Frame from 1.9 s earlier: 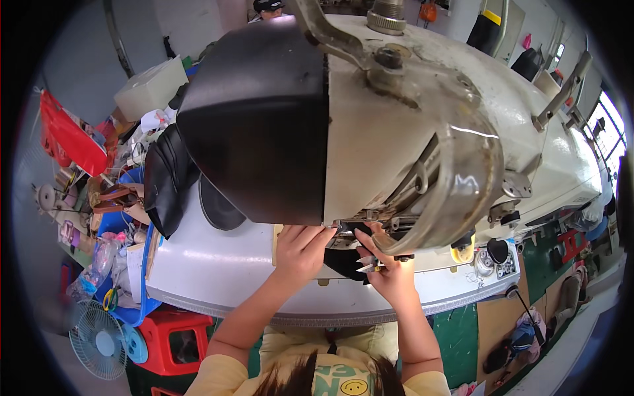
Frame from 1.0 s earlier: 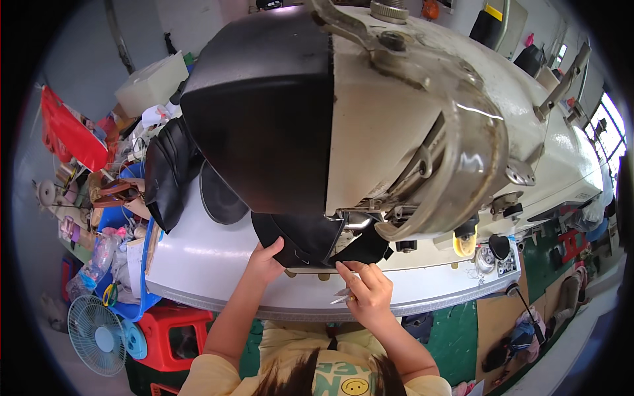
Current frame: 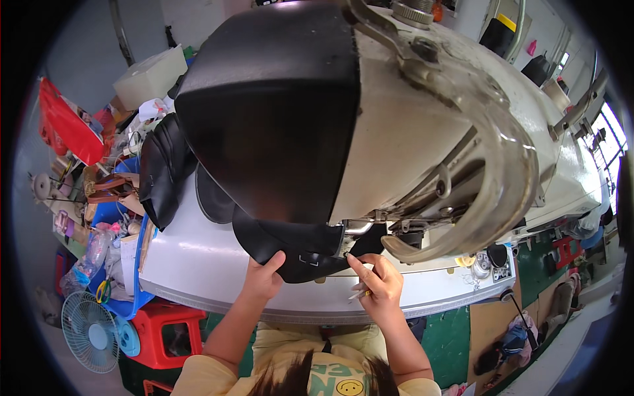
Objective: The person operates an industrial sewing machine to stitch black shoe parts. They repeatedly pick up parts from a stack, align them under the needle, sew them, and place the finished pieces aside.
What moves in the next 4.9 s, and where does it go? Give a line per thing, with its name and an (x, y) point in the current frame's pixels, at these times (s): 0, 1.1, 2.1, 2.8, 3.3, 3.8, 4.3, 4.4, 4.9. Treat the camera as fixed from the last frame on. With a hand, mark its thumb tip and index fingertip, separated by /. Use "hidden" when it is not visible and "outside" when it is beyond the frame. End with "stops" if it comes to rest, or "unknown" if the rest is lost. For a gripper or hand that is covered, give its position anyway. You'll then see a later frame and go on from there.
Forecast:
black leather shoe upper: (295, 247) (308, 256) (322, 262) (334, 239) (282, 241) (258, 269) (220, 223) (208, 211) (207, 198)
small metal thread snips: (361, 290) (358, 281) (383, 248) (405, 264) (329, 274) (282, 235) (300, 255) (305, 258) (299, 262)
left hand: (282, 256)/(279, 230) (268, 265)/(276, 243) (329, 294)/(334, 301) (340, 270)/(352, 244) (265, 207)/(262, 204) (252, 249)/(257, 247) (200, 205)/(194, 219) (189, 196)/(183, 207) (142, 201)/(138, 192)
right hand: (363, 283)/(350, 259) (366, 270)/(351, 246) (377, 248)/(367, 235) (386, 257)/(382, 236) (321, 278)/(321, 267) (279, 234)/(284, 230) (293, 252)/(299, 252) (297, 257)/(304, 256) (296, 267)/(302, 263)

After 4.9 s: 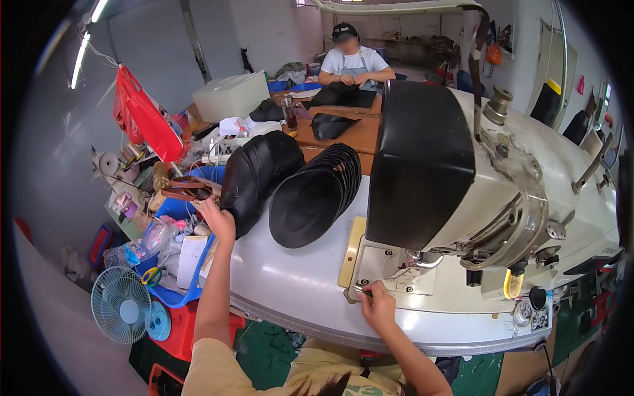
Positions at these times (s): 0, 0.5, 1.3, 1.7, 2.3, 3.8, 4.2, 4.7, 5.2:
black leather shoe upper: (243, 190) (235, 219) (398, 295) (409, 293) (409, 291) (400, 279) (375, 273) (364, 273) (363, 274)
small metal thread snips: (364, 290) (372, 296) (443, 285) hidden hidden (434, 290) (397, 325) (411, 324) (416, 314)
left hand: (220, 208)/(218, 198) (211, 233)/(210, 228) (390, 291)/(400, 283) (402, 273)/(410, 266) (392, 271)/(402, 265) (364, 248)/(366, 238) (348, 261)/(354, 248) (348, 286)/(348, 260) (351, 282)/(350, 258)
right hand: (360, 294)/(366, 291) (358, 295)/(368, 289) (420, 278)/(423, 277) (435, 273)/(441, 265) (434, 268)/(444, 254) (431, 280)/(431, 269) (406, 310)/(406, 295) (413, 317)/(411, 295) (418, 306)/(416, 286)

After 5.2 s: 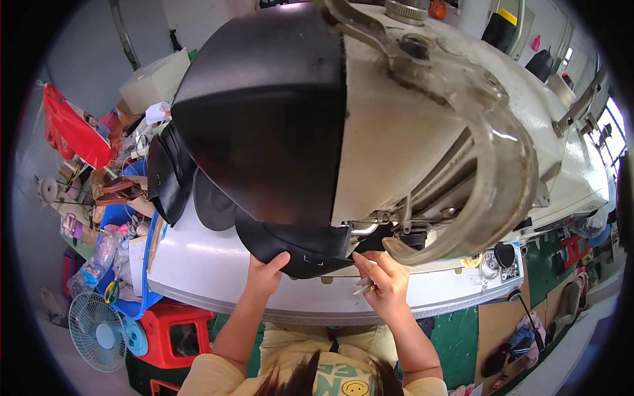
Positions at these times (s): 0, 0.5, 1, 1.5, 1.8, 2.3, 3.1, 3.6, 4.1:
black leather shoe upper: (297, 247) (307, 246) (315, 250) (316, 265) (321, 267) (327, 262) (315, 216) (264, 249) (233, 213)
small metal thread snips: (365, 286) (345, 291) (356, 288) (368, 284) (377, 280) (387, 262) (387, 282) (285, 241) (302, 257)
left hand: (286, 258)/(281, 232) (295, 252)/(294, 232) (272, 249)/(297, 241) (291, 296)/(295, 271) (309, 303)/(314, 289) (325, 298)/(333, 303) (301, 218)/(308, 206) (238, 257)/(237, 235) (197, 224)/(201, 220)
right hand: (366, 275)/(357, 256) (344, 275)/(337, 255) (365, 273)/(351, 249) (379, 272)/(361, 251) (381, 269)/(360, 251) (391, 259)/(366, 235) (358, 279)/(372, 247) (281, 242)/(286, 237) (293, 255)/(296, 253)

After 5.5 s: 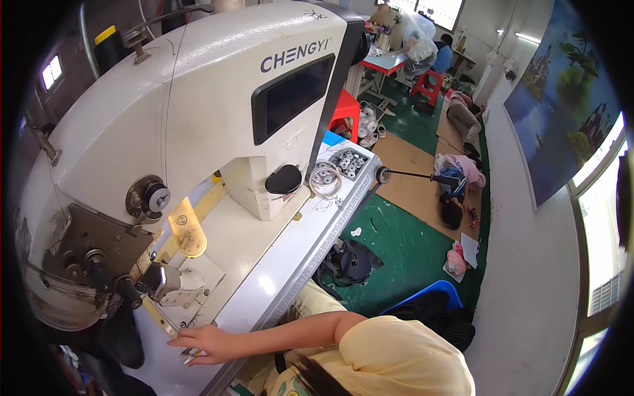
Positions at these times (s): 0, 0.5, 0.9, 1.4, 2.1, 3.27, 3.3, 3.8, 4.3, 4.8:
black leather shoe upper: hidden (193, 340) (186, 337) (161, 324) (155, 321) (153, 321) (153, 321) (148, 319) (139, 339) (137, 342)
small metal thread snips: (192, 354) (184, 330) (177, 306) hidden hidden (209, 287) (209, 285) (214, 338) (225, 324) (223, 315)
left hand: (120, 395)/(113, 394) (178, 351)/(168, 337) (167, 338)/(155, 326) (162, 308)/(157, 301) (157, 304)/(153, 298) (160, 301)/(155, 301) (159, 301)/(154, 301) (157, 320)/(154, 305) (179, 346)/(161, 329) (175, 343)/(156, 329)
right hand: (195, 366)/(173, 344) (185, 327)/(170, 316) (171, 312)/(159, 299) (184, 273)/(181, 273) (182, 267)/(180, 262) (203, 280)/(180, 278) (204, 278)/(180, 277) (211, 317)/(184, 314) (222, 313)/(194, 312) (222, 304)/(192, 302)

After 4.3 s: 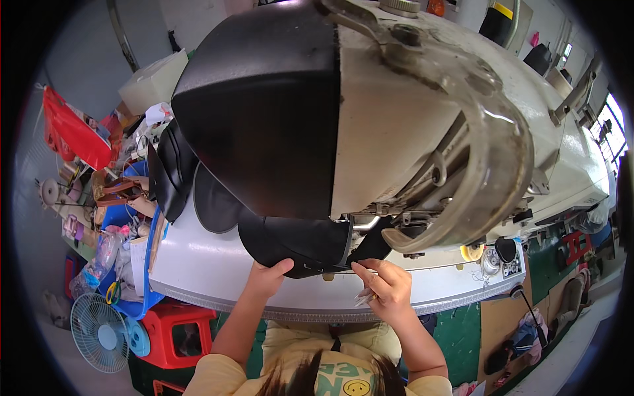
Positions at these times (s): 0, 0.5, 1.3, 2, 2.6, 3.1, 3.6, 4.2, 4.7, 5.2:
black leather shoe upper: (299, 245) (295, 244) (318, 245) (312, 252) (328, 258) (343, 252) (361, 248) (318, 280) (283, 278) (210, 207)
small metal thread snips: (366, 296) (369, 287) (351, 279) (361, 278) (394, 243) (379, 252) (361, 262) (295, 263) (279, 249) (315, 267)
left hand: (289, 262)/(286, 235) (293, 260)/(288, 233) (279, 237)/(291, 222) (274, 260)/(279, 250) (315, 299)/(320, 297) (359, 316)/(356, 289) (268, 182)/(262, 175) (240, 257)/(247, 248) (246, 263)/(255, 256) (192, 200)/(193, 201)
right hand: (367, 284)/(356, 265) (372, 277)/(361, 256) (355, 268)/(345, 245) (371, 270)/(351, 241) (386, 242)/(376, 234) (383, 239)/(378, 226) (354, 262)/(367, 234) (290, 266)/(297, 259) (275, 248)/(283, 246) (307, 269)/(316, 267)

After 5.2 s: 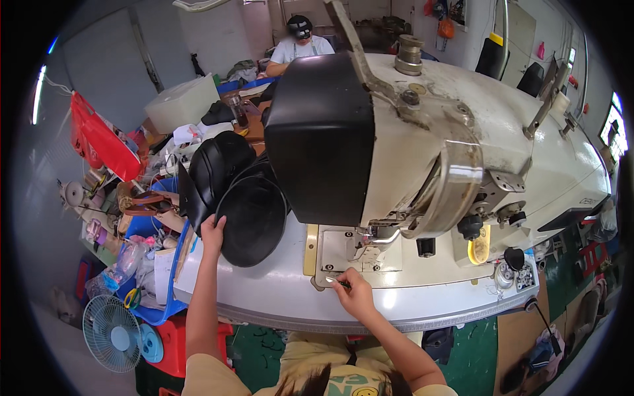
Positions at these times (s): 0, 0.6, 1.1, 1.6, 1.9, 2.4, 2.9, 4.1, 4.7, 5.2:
black leather shoe upper: (198, 191) (198, 191) (200, 192) (220, 211) (342, 273) (377, 268) (377, 269) (373, 268) (344, 254) (326, 260)
small metal thread snips: (340, 282) (334, 284) (333, 284) (334, 287) hidden hidden hidden (397, 269) (367, 301) (382, 304)
left hand: (224, 216)/(225, 217) (184, 213)/(181, 203) (184, 211)/(182, 196) (204, 243)/(204, 232) (314, 274)/(314, 273) (358, 248)/(367, 239) (360, 243)/(365, 237) (356, 245)/(362, 238) (317, 245)/(322, 232) (315, 273)/(314, 247)
right hand: (333, 284)/(341, 282) (330, 289)/(339, 283) (330, 290)/(339, 283) (321, 292)/(329, 270) (356, 295)/(361, 268) (398, 253)/(398, 243) (398, 251)/(398, 240) (398, 267)/(386, 243) (381, 293)/(369, 270) (387, 298)/(374, 274)

